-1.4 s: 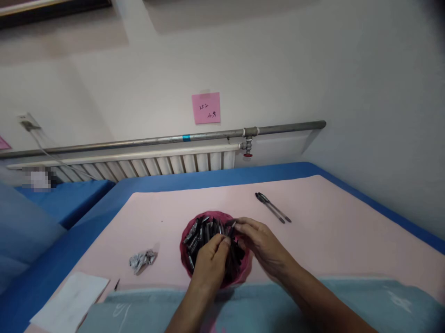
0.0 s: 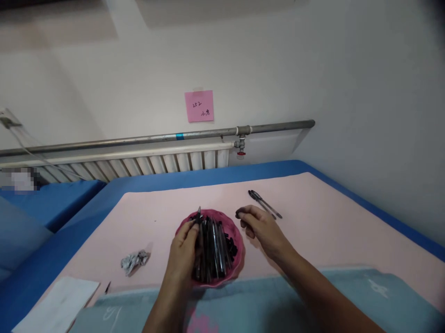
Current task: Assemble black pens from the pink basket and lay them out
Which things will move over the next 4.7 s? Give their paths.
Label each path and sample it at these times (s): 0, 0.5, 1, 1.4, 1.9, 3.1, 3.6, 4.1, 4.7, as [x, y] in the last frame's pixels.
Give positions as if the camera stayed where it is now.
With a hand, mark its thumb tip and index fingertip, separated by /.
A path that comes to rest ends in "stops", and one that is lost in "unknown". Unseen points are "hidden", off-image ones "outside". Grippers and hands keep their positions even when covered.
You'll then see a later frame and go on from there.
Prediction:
black pen with clear barrel: [195, 225] [169, 224] [176, 232] [179, 236] [212, 237] [212, 236] [219, 224] [276, 196] [268, 202]
clear and black pen cap: hidden hidden hidden hidden [233, 214] [217, 221] [223, 208] [268, 186] [260, 194]
left hand: [200, 224]/[202, 222] [180, 224]/[179, 228] [179, 238]/[180, 241] [191, 240]/[188, 243] [213, 234]/[209, 250] [207, 225]/[213, 246] unknown
right hand: [238, 214]/[236, 214] [228, 227]/[226, 229] [228, 228]/[224, 231] [223, 231]/[219, 228] [238, 211]/[237, 207] [219, 234]/[216, 227] [223, 232]/[218, 231] [281, 200]/[275, 200] [273, 199]/[268, 198]

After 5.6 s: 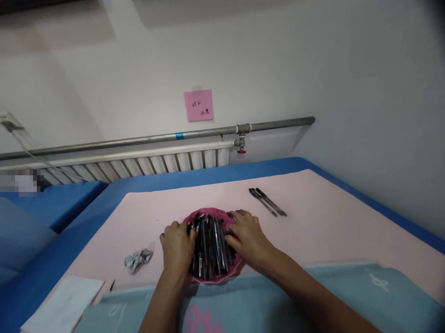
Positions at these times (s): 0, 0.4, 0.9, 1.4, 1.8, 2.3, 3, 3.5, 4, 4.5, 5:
black pen with clear barrel: hidden hidden hidden hidden hidden hidden [210, 236] [210, 237] [212, 231] [199, 227] [197, 229]
thin pen ink refill: hidden hidden hidden hidden hidden [190, 225] [178, 217] [178, 218] hidden hidden hidden
left hand: [190, 227]/[187, 230] [187, 227]/[186, 230] [212, 238]/[209, 235] [211, 239]/[206, 236] [210, 241]/[206, 238] [192, 223]/[193, 227] [185, 221]/[180, 218] [186, 220]/[181, 217] [214, 231]/[214, 225] [198, 221]/[199, 216] [199, 221]/[201, 215]
right hand: [228, 233]/[228, 234] [224, 237]/[224, 235] [223, 239]/[223, 235] [223, 239]/[223, 236] [223, 239]/[222, 237] [224, 234]/[224, 237] [217, 241]/[217, 247] [218, 241]/[217, 247] [218, 239]/[214, 238] [239, 228]/[232, 229] [235, 239]/[229, 240]

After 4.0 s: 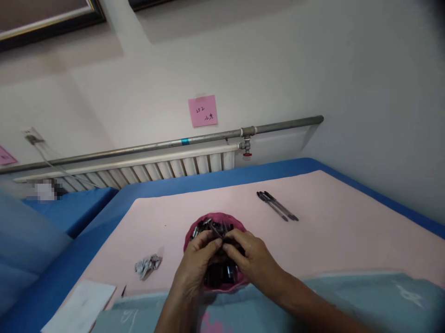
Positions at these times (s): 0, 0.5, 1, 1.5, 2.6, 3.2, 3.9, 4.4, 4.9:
black pen with clear barrel: [220, 237] [207, 233] [205, 235] [208, 236] [205, 230] [205, 232] [207, 233] [206, 234] [212, 234]
left hand: [223, 237]/[222, 231] [206, 227]/[207, 222] [207, 227]/[208, 221] [209, 230]/[210, 224] [202, 226]/[198, 224] [204, 226]/[199, 224] [205, 226]/[200, 225] [205, 226]/[201, 225] [214, 230]/[213, 226]
right hand: [227, 245]/[223, 245] [248, 233]/[241, 235] [244, 246]/[239, 246] [243, 244]/[239, 246] [229, 246]/[224, 245] [227, 246]/[225, 242] [226, 250]/[226, 251] [226, 249]/[227, 254] [223, 251]/[222, 251]

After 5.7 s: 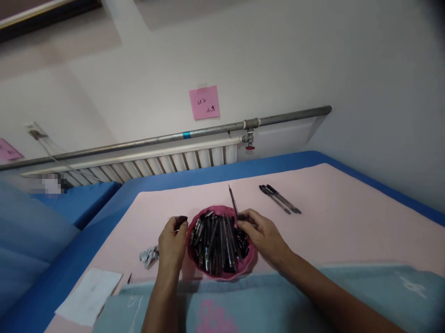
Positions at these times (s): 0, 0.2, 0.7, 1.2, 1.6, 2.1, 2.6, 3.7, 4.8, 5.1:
black pen with clear barrel: [236, 210] [235, 211] [234, 211] [233, 211] [233, 212] [220, 233] [213, 236] [218, 236] [238, 212] [238, 212]
black rubber pen grip: hidden hidden hidden hidden hidden [190, 216] [188, 215] [205, 224] [232, 196] [232, 196]
left hand: [188, 221]/[189, 218] [191, 223]/[194, 222] [216, 243]/[216, 239] [211, 243]/[212, 240] [208, 240]/[209, 239] [196, 220]/[193, 214] [191, 219]/[189, 213] [209, 222]/[208, 222] [188, 222]/[187, 220] [188, 223]/[187, 220]
right hand: [238, 221]/[237, 223] [238, 221]/[237, 224] [238, 222]/[237, 223] [238, 223]/[237, 225] [237, 224]/[237, 226] [230, 244]/[225, 245] [230, 251]/[226, 254] [229, 246]/[226, 249] [242, 220]/[238, 221] [242, 219]/[239, 221]

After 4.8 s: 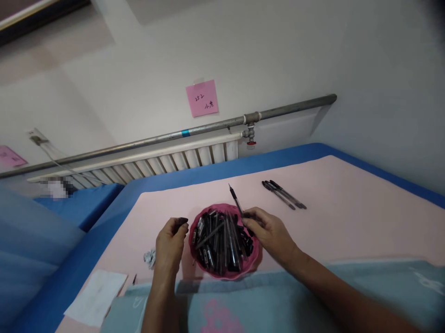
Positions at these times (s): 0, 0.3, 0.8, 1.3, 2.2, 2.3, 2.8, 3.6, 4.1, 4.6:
black pen with clear barrel: [241, 210] [240, 210] [242, 209] [225, 228] [197, 229] [198, 229] [199, 228] [201, 227] [225, 238] [227, 237]
black rubber pen grip: [234, 194] [233, 194] [234, 192] [220, 199] [190, 212] [190, 213] [192, 212] [196, 212] [232, 229] [234, 227]
small silver pen tip: hidden hidden hidden hidden hidden hidden hidden hidden [243, 209] [238, 217]
left hand: [190, 222]/[189, 220] [190, 223]/[189, 220] [197, 223]/[197, 223] [220, 225]/[224, 221] [196, 217]/[200, 221] [197, 217]/[200, 221] [199, 218]/[203, 222] [203, 220]/[207, 224] [233, 232]/[239, 237] [236, 235]/[241, 238]
right hand: [245, 218]/[241, 220] [245, 217]/[241, 220] [245, 217]/[243, 218] [235, 236]/[227, 234] [242, 247]/[231, 251] [243, 247]/[233, 253] [238, 261]/[239, 265] [240, 253]/[235, 256] [245, 208]/[245, 203] [240, 217]/[238, 212]

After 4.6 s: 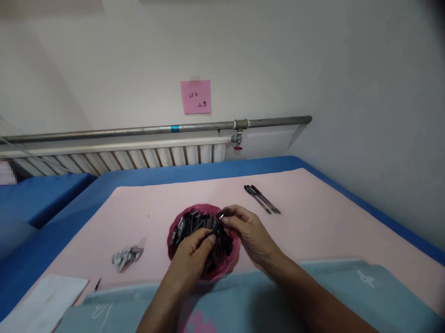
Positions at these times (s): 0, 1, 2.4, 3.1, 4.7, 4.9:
black pen with clear barrel: [208, 238] [208, 239] [206, 235] [163, 223] [210, 236] [208, 236]
black rubber pen grip: [216, 228] [215, 229] [211, 227] [165, 214] [215, 232] hidden
small silver pen tip: [221, 217] [220, 220] [215, 217] [167, 203] hidden hidden
left hand: [217, 235]/[222, 238] [218, 234]/[222, 242] [213, 232]/[218, 237] [170, 215]/[170, 220] [216, 235]/[221, 243] [208, 225]/[218, 230]
right hand: [223, 218]/[221, 213] [220, 219]/[222, 221] [217, 221]/[215, 223] [228, 220]/[225, 223] [223, 217]/[220, 217] [217, 225]/[214, 224]

